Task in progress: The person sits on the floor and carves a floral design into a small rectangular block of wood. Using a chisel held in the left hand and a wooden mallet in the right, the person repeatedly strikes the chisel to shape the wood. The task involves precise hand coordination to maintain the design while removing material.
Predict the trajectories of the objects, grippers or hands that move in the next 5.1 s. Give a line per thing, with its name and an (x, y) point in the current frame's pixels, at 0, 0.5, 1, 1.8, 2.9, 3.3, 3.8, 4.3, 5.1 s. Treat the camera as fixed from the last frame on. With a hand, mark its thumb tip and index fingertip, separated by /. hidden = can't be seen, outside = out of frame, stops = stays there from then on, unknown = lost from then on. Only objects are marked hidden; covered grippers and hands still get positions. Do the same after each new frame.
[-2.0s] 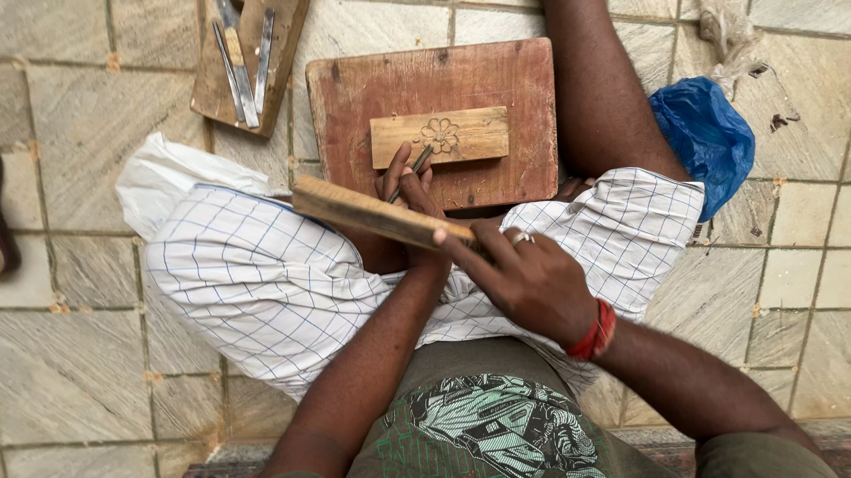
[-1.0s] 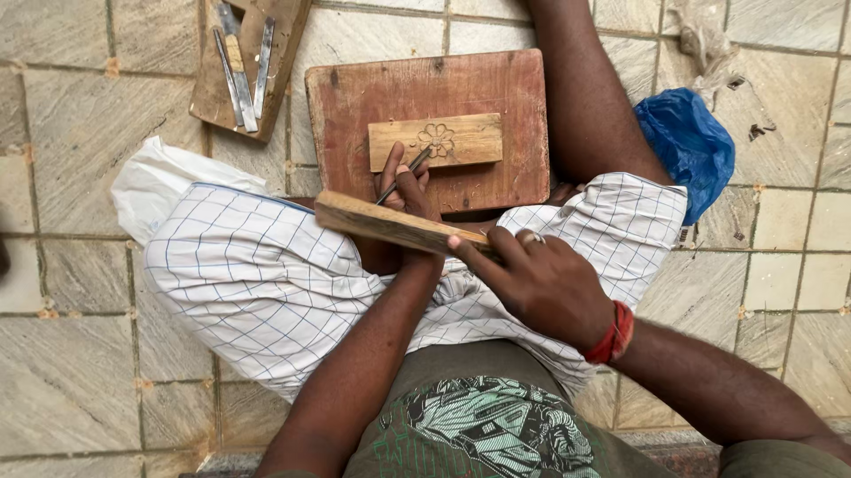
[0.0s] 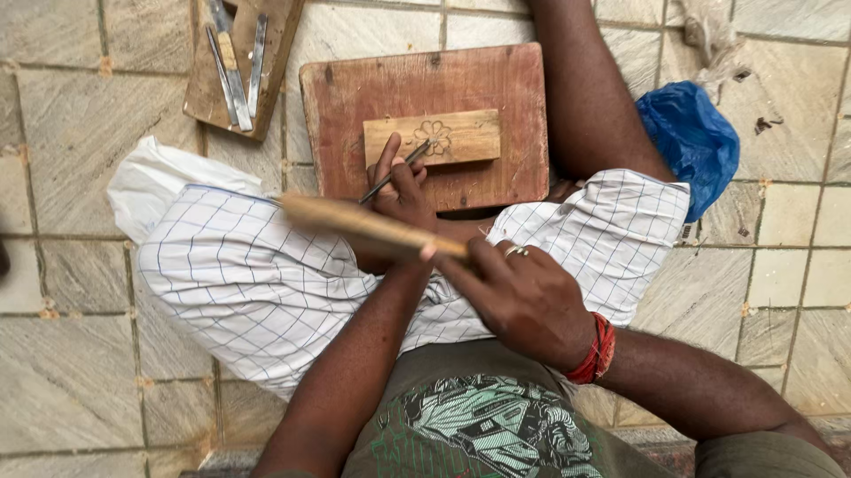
long wooden mallet stick: (379, 228) (395, 221) (616, 101) (566, 116) (514, 124) (518, 126) (522, 121) (374, 167) (368, 174)
thin dark metal chisel: (395, 173) (399, 172) (521, 235) (388, 72) (375, 78) stops
flat-tipped metal chisel: (221, 77) (221, 77) (221, 77) (221, 77) (207, 70) (387, 114) (378, 137) (397, 141) (401, 140)
left hand: (391, 162)/(396, 139) (397, 163)/(397, 138) (510, 220)/(517, 204) (382, 103)/(371, 81) (219, 93)/(191, 93) (390, 128)/(384, 131) (387, 142)/(379, 144) (394, 149)/(385, 150) (407, 153)/(402, 148)
right hand: (469, 265)/(435, 237) (471, 263)/(444, 237) (588, 211)/(618, 170) (561, 197)/(577, 158) (526, 176)/(518, 163) (532, 174)/(523, 178) (534, 174)/(526, 179) (467, 230)/(462, 209) (445, 244)/(412, 215)

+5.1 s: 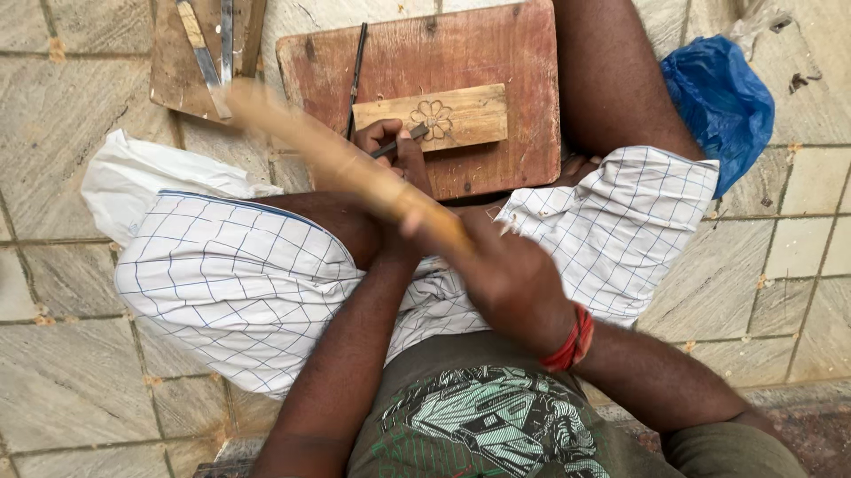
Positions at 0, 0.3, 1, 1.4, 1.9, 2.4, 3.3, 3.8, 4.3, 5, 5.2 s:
long wooden mallet stick: (359, 173) (256, 253) (235, 140) (259, 112) (295, 88) (267, 67) (338, 54) (431, 25) (566, 72) (541, 66) (631, 70)
flat-tipped metal chisel: (394, 145) (401, 133) (380, 120) hidden hidden hidden (395, 91) (392, 80) (431, 58) (459, 47) (456, 53)
left hand: (405, 133)/(399, 128) (419, 128)/(402, 115) (395, 112)/(380, 106) (399, 114)/(388, 104) (413, 108)/(390, 79) (395, 108)/(377, 68) (406, 93)/(395, 95) (413, 93)/(407, 83) (438, 69)/(437, 50) (449, 87)/(447, 65) (445, 88)/(443, 68)
right hand: (449, 247)/(411, 221) (432, 308)/(395, 293) (459, 181)/(424, 150) (440, 131)/(369, 115) (466, 133)/(421, 93) (493, 127)/(443, 85) (453, 89)/(407, 54) (475, 61)/(445, 27) (593, 138)/(614, 71) (582, 134)/(607, 72) (612, 114)/(659, 57)

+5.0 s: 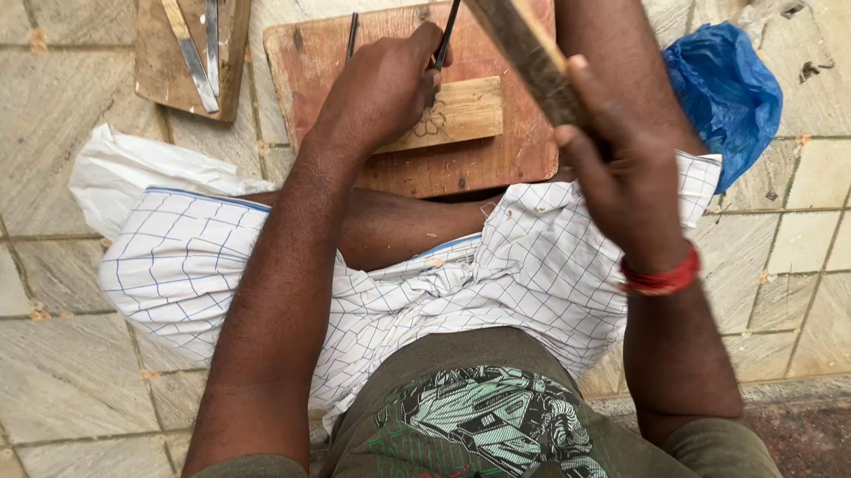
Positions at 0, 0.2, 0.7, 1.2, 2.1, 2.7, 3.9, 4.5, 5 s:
long wooden mallet stick: (529, 53) (620, 56) (526, 62) (583, 82) (560, 86) (638, 76) (633, 70) (584, 76) (601, 93)
flat-tipped metal chisel: (447, 35) (444, 41) (451, 53) (464, 66) (505, 72) (490, 88) (493, 111) (489, 114) (486, 119)
left hand: (437, 77)/(435, 53) (434, 78)/(432, 57) (439, 84)/(436, 68) (453, 80)/(456, 72) (525, 57)/(531, 63) (515, 60)/(519, 68) (524, 95)/(526, 105) (516, 96)/(520, 108) (515, 103)/(517, 113)
right hand: (571, 123)/(596, 59) (601, 102)/(649, 42) (557, 135)/(589, 69) (581, 178)/(622, 119) (545, 192)/(590, 140) (583, 187)/(637, 143) (583, 199)/(639, 149) (552, 201)/(605, 149) (543, 217)/(593, 174)

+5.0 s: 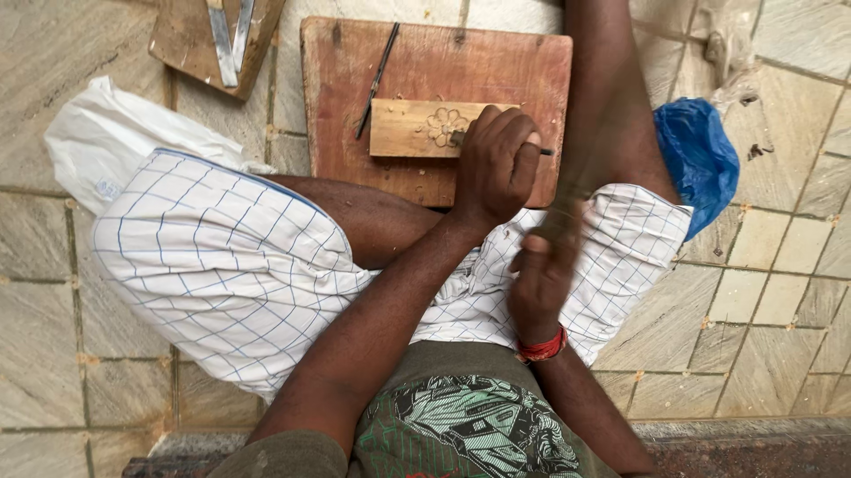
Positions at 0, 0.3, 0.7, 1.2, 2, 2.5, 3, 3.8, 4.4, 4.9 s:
long wooden mallet stick: (605, 139) (587, 113) (609, 133) (578, 199) (552, 164) (582, 179) (358, 335) (357, 302) (365, 281) (378, 205)
flat-tipped metal chisel: (503, 145) (506, 140) (483, 170) (482, 173) (484, 172) (456, 160) (446, 179) (446, 179) (440, 180) (429, 158)
left hand: (533, 135)/(530, 144) (517, 154)/(524, 136) (492, 182)/(502, 164) (496, 181)/(503, 162) (499, 187)/(500, 175) (461, 177)/(477, 156) (445, 196)/(460, 184) (440, 202)/(454, 185) (448, 218)/(451, 188) (445, 168)/(449, 159)
right hand: (540, 241)/(590, 208) (532, 240)/(580, 204) (544, 255)/(593, 220) (533, 272)/(548, 261) (516, 252)/(514, 247) (521, 260)/(526, 245) (459, 296)/(470, 266) (451, 304)/(456, 273) (446, 281)/(445, 270) (456, 259)/(456, 244)

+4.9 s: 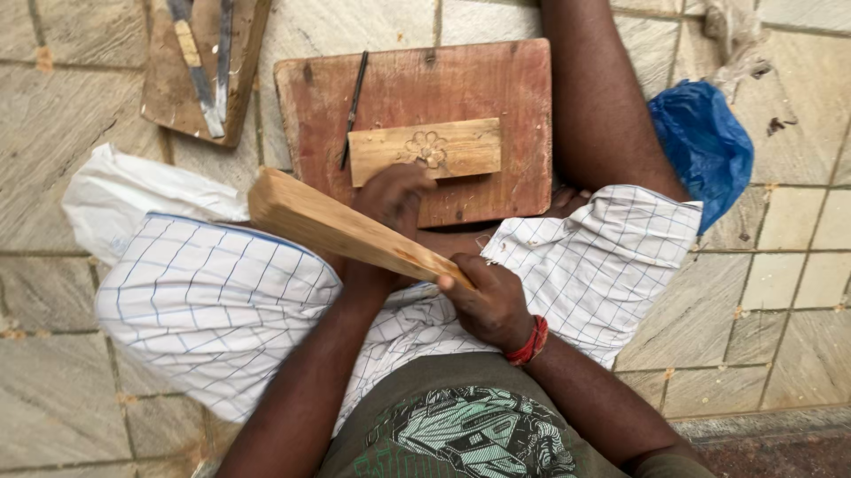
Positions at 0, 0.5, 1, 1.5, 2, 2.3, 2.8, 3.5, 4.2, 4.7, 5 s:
long wooden mallet stick: (359, 236) (317, 268) (235, 313) (327, 193) (302, 216) (345, 197) (254, 276) (331, 155) (347, 139) (307, 95) (348, 87)
flat-tipped metal chisel: (406, 183) (373, 176) (384, 181) (384, 177) (383, 176) (385, 174) (368, 161) hidden hidden (358, 139) (368, 138)
left hand: (423, 191)/(425, 183) (383, 165)/(389, 154) (398, 166)/(403, 162) (397, 163)/(406, 158) (396, 164)/(403, 158) (401, 161)/(392, 145) (386, 149)/(361, 124) (393, 142)/(372, 117) (391, 145)/(372, 117) (391, 138)/(381, 131) (394, 135)/(372, 116)
right hand: (445, 278)/(436, 269) (427, 302)/(417, 288) (397, 351)/(373, 328) (414, 277)/(390, 244) (421, 286)/(383, 250) (438, 282)/(400, 245) (407, 336)/(378, 309) (461, 187)/(437, 144) (453, 164)/(430, 130) (498, 186)/(496, 117) (503, 182)/(509, 117)

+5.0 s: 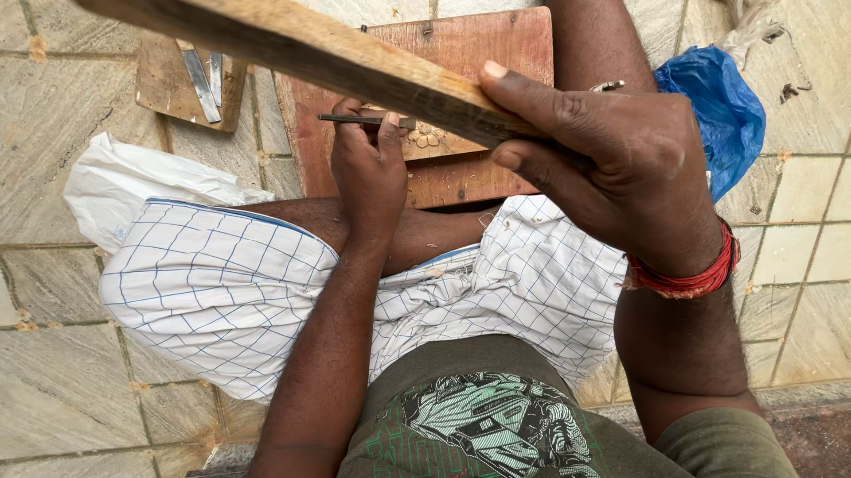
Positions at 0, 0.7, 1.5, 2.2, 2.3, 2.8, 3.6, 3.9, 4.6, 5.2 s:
long wooden mallet stick: (332, 60) (339, 85) (414, 47) (355, 42) (353, 49) (456, 26) (557, 73) (568, 86) (604, 90) (588, 91)
flat-tipped metal chisel: (366, 121) (381, 113) (375, 100) (384, 93) (389, 91) (393, 76) (408, 74) (432, 70) (465, 71) (470, 78)
left hand: (393, 117)/(370, 98) (395, 115)/(373, 101) (401, 109)/(387, 77) (407, 104)/(390, 91) (408, 103)/(388, 88) (411, 103)/(402, 85) (425, 97)/(422, 82) (437, 96)/(433, 86) (447, 99)/(447, 93) (445, 106)/(452, 96)
right hand: (499, 155)/(502, 84) (432, 114)/(409, 85) (529, 132)/(534, 66) (470, 124)/(451, 59) (467, 116)/(446, 56) (492, 71)/(482, 12) (568, 158)/(597, 91) (577, 175)/(610, 109) (581, 159)/(632, 100) (563, 165)/(605, 107)

